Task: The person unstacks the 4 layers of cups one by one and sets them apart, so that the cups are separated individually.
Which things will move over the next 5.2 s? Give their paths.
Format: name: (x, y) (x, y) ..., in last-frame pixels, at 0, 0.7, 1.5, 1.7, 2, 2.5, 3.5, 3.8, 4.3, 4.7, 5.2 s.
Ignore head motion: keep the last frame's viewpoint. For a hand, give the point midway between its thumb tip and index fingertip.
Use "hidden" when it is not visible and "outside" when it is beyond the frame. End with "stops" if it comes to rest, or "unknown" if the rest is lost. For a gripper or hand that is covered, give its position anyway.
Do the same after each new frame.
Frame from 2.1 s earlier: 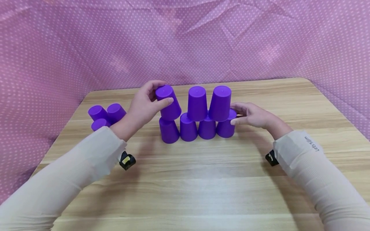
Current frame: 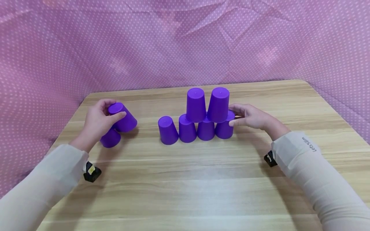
purple plastic cup: (123, 117) (122, 125) (120, 129) stops
left hand: (118, 107) (118, 114) (117, 118) (116, 119) (116, 119) (116, 119) (136, 102) (154, 104) (170, 104) (183, 104) (192, 103)

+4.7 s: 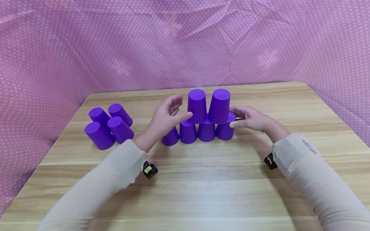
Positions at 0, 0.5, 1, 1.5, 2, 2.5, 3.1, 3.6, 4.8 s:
purple plastic cup: (197, 107) (197, 106) (197, 106) (197, 106) (195, 103) (185, 102) (160, 100) (136, 105) (99, 142)
left hand: (184, 105) (193, 104) (195, 106) (196, 107) (193, 104) (182, 102) (158, 100) (135, 105) (96, 142)

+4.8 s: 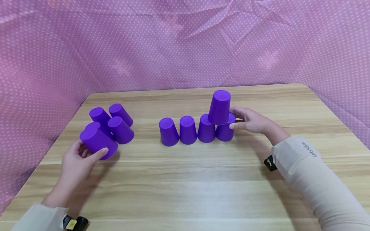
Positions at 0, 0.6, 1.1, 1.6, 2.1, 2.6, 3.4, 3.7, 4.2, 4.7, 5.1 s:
purple plastic cup: (99, 141) (97, 148) (102, 146) (101, 145) stops
left hand: (96, 140) (95, 146) (98, 144) (98, 143) (94, 141) (80, 131) (115, 113) (140, 109) (172, 103) (203, 99) (216, 100)

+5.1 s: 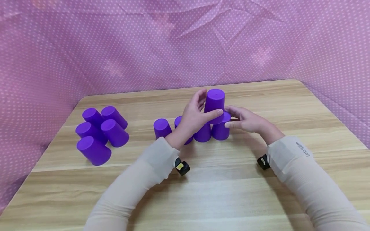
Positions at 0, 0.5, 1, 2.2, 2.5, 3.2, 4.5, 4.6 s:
purple plastic cup: (214, 106) (214, 106) (215, 105) (177, 94) (163, 90) (139, 97) (138, 117) (137, 118)
left hand: (211, 99) (212, 103) (213, 102) (173, 91) (159, 87) (137, 95) (134, 116) (133, 117)

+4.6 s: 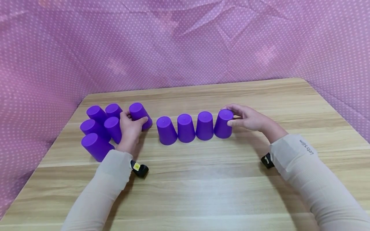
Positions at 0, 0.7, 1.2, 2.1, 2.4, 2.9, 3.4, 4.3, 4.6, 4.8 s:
left hand: (136, 115) (134, 116) (133, 116) (130, 105) (133, 98) (155, 107) (163, 116) (165, 122) (165, 121) (163, 120)

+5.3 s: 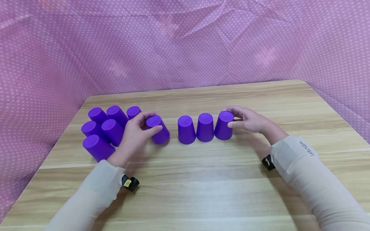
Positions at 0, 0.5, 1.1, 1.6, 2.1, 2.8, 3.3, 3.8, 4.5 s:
purple plastic cup: (158, 130) (146, 131) (136, 132) (133, 132) stops
left hand: (156, 120) (143, 121) (133, 121) (130, 121) (129, 121) (128, 120) (126, 115) (136, 112) (152, 113)

